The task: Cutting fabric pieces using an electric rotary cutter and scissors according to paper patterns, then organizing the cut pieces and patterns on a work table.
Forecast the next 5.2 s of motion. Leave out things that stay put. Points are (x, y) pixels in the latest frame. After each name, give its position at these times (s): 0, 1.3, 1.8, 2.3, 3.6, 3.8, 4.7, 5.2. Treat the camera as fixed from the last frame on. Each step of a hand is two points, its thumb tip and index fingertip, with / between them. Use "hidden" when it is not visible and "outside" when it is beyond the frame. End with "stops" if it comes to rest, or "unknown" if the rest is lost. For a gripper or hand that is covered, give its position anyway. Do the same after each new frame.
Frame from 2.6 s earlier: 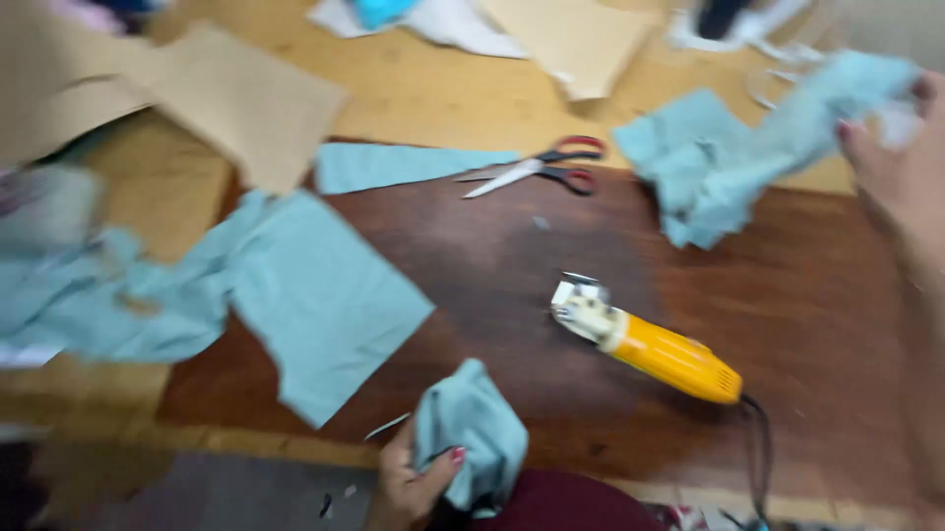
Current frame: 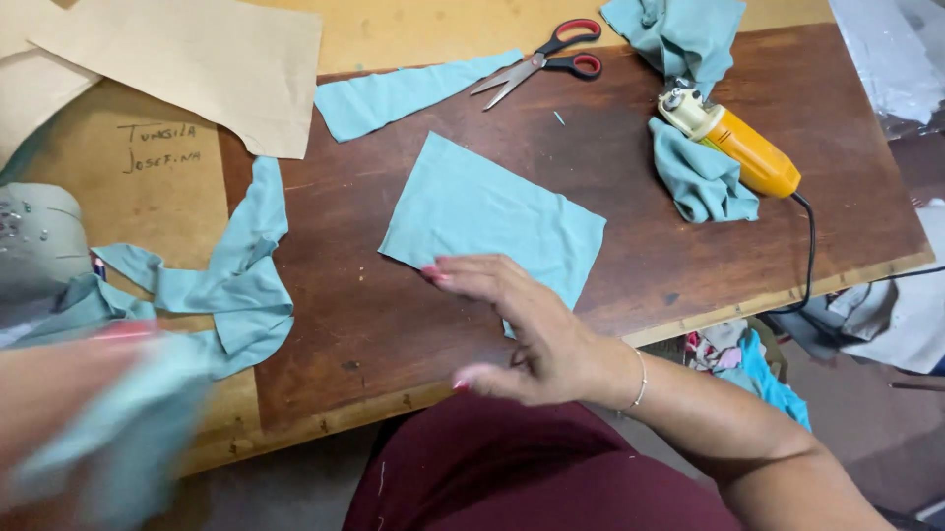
teal cut fabric panel: (495, 221) (501, 240) (531, 245) (576, 238) outside stops
tapered teal fabric offcut: (148, 317) (148, 317) (148, 317) (148, 317) (148, 317) (159, 343) outside (232, 264)
narrow teal fabric scrap: (248, 236) (248, 236) (248, 236) (248, 236) (233, 270) (224, 280) (452, 241) (710, 311)
right hand: (459, 375)/(445, 285) (622, 220)/(585, 221) (581, 241)/(603, 231) (543, 290)/(531, 256) (227, 343)/(212, 339) (185, 373)/(181, 305) (436, 276)/(457, 240) (710, 345)/(716, 331)

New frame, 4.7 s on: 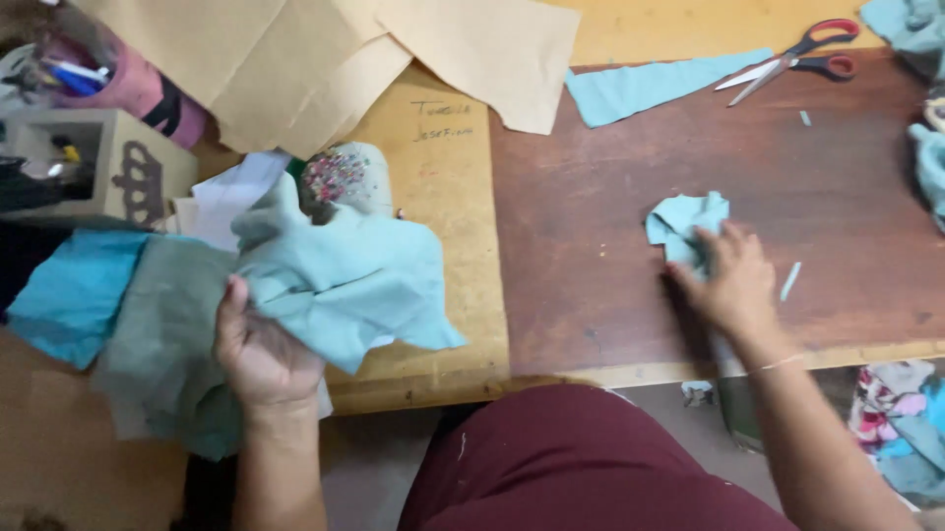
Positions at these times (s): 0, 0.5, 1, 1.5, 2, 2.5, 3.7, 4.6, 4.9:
red and black scissors: (787, 60) (787, 60) (787, 60) (787, 60) (787, 60) (787, 60) (787, 60) (781, 68) (768, 51)
crumpled teal fabric piece: (930, 174) (930, 174) (930, 174) (908, 196) (926, 215) stops
tapered teal fabric offcut: (347, 280) (514, 226) (631, 188) (626, 223) (670, 197) (611, 220) (746, 70) (704, 208) (704, 208)
narrow teal fabric scrap: (687, 229) outside outside outside hidden hidden hidden hidden hidden
triangular teal fabric strip: (650, 86) (650, 86) (650, 86) (649, 84) (812, 255) (828, 205) stops
right hand: (676, 260)/(702, 227) outside outside (913, 229)/(917, 212) (854, 253)/(852, 238) (739, 276)/(748, 239) outside (835, 63)/(807, 35) (827, 60)/(797, 32)

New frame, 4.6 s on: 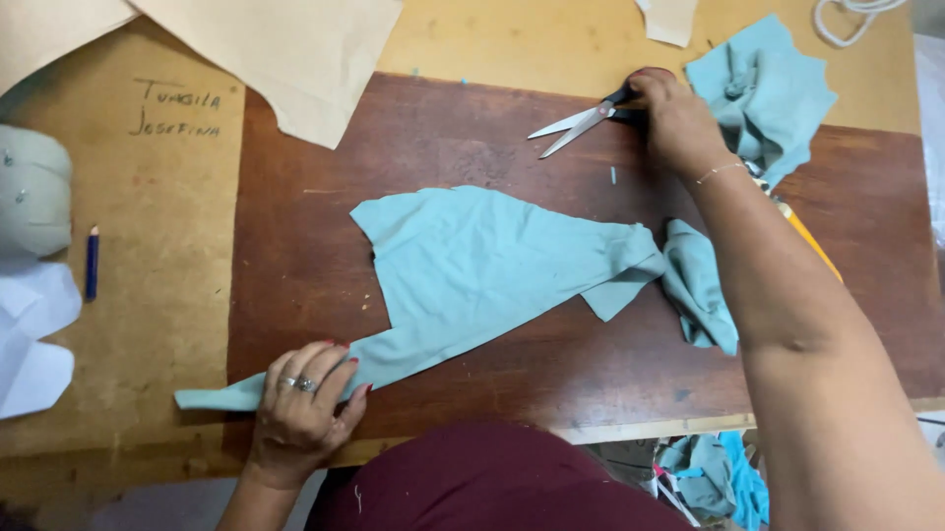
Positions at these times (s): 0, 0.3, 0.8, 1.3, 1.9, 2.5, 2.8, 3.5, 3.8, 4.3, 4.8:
red and black scissors: (607, 109) (603, 87) (513, 462) (427, 406) (427, 390) (565, 106) stops
tapered teal fabric offcut: (472, 265) (472, 265) (450, 264) (450, 260) (460, 260) (460, 260) (460, 260) (427, 254) (371, 247) (284, 257) (287, 246)
triangular teal fabric strip: (626, 277) (626, 277) (626, 277) (626, 277) (626, 277) (626, 277) (626, 277) (626, 277) (625, 272) (650, 340) (788, 452)
thin pointed teal fabric trimming: hidden hidden hidden hidden (253, 381) (360, 356) (497, 389) (753, 452) hidden hidden hidden
left hand: (365, 379)/(354, 364) (369, 387)/(357, 374) (326, 371)/(340, 388) (350, 381)/(354, 376) (340, 375)/(343, 395) (363, 357)/(359, 348) unknown
right hand: (653, 115)/(630, 78) (651, 109)/(627, 72) (511, 525)/(516, 501) (401, 457)/(426, 453) (399, 448)/(430, 437) (584, 139)/(584, 112) (526, 408)/(503, 313) (737, 466)/(735, 460) (623, 316)/(652, 273) (680, 357)/(674, 351) (790, 465)/(793, 451)

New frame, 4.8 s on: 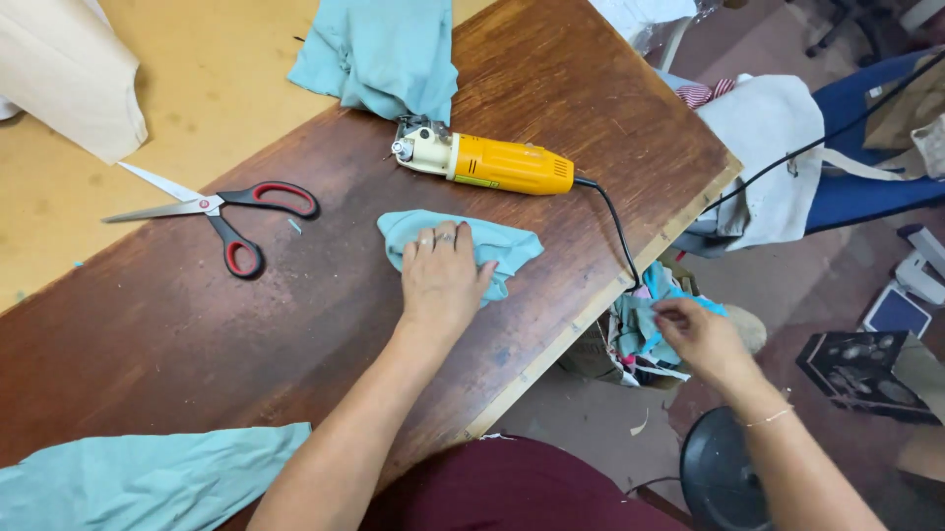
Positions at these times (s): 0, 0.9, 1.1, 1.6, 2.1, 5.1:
crumpled teal fabric piece: (461, 248) (266, 333) (169, 419) (399, 397) (425, 374) hidden
left hand: (481, 262)/(462, 237) (161, 316)/(175, 308) (75, 433)/(95, 358) outside/(304, 414) (316, 412)/(315, 403) unknown
right hand: (660, 327)/(658, 310) (250, 412)/(240, 323) (99, 511)/(114, 450) (461, 263)/(459, 273) (503, 316)/(499, 277) unknown

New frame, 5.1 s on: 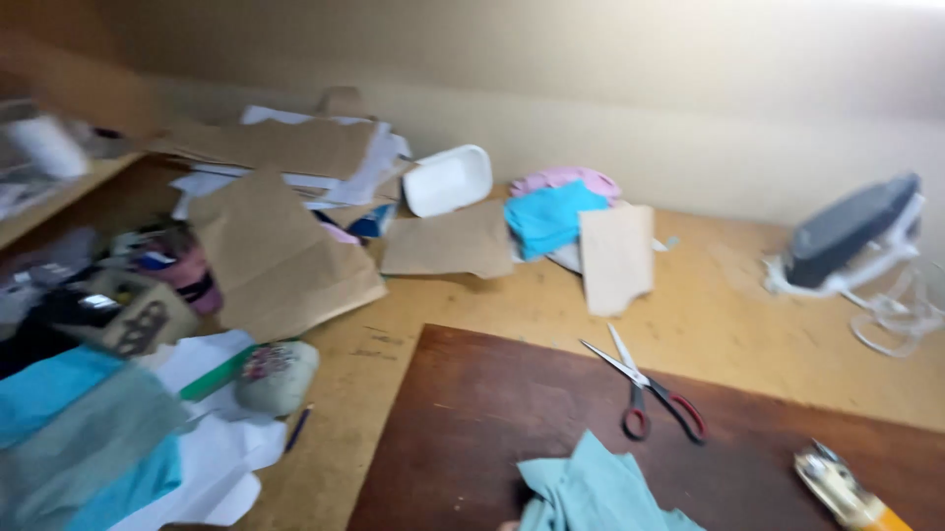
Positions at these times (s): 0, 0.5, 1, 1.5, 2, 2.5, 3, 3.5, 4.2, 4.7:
tapered teal fabric offcut: hidden (554, 489) (494, 467) (575, 129) (529, 198) stops
wide brown paper pattern: (450, 245) (450, 245) (450, 245) (450, 245) (445, 239) (473, 381) (476, 390) (473, 434) (359, 400) (378, 494)
narrow brown paper pattern: (616, 257) (616, 257) (616, 257) (616, 257) (616, 257) (607, 242) (642, 239) (541, 411) (421, 473) (368, 475)

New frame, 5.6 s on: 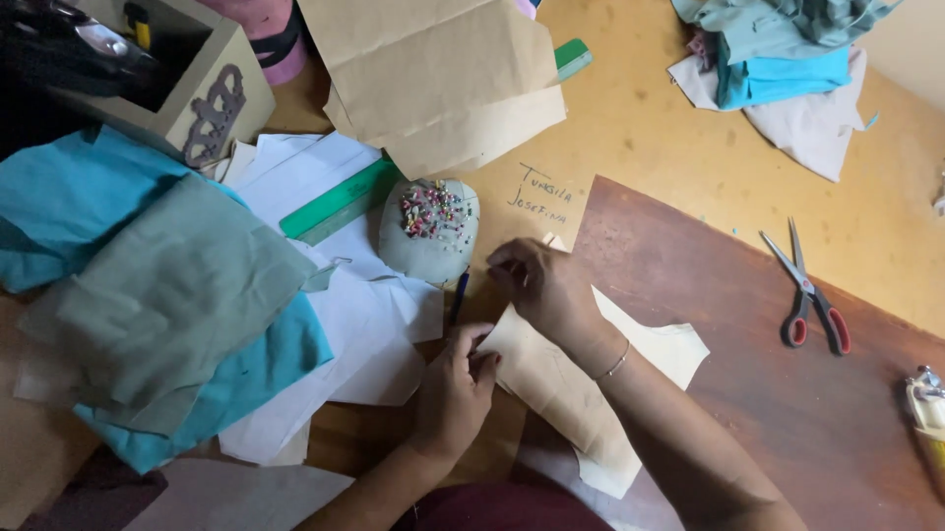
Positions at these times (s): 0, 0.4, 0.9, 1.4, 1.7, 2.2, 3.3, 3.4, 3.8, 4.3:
wide brown paper pattern: (569, 406) (574, 437) (569, 438) (580, 428) stops
narrow brown paper pattern: (628, 361) (641, 379) (632, 379) (594, 413) (600, 416) (601, 417) (627, 384) stops
short blue pencil: (458, 298) (458, 298) (458, 298) (458, 298) (458, 298) (458, 298) hidden hidden (467, 315) (453, 313)
left hand: (494, 357)/(490, 330) (498, 383)/(502, 358) (496, 385)/(499, 367) (494, 383)/(500, 369) (496, 385)/(502, 371) (496, 386)/(498, 372) (446, 285)/(443, 287) (443, 276)/(443, 282) (451, 268)/(455, 276) (457, 264)/(452, 264)
right hand: (496, 270)/(494, 265) (494, 310)/(492, 305) (466, 291)/(450, 272) (452, 275)/(451, 274) (455, 265)/(453, 278) (465, 253)/(470, 254) (460, 296)/(472, 287) (468, 297)/(478, 290) (500, 326)/(510, 314) (616, 364)/(625, 359)

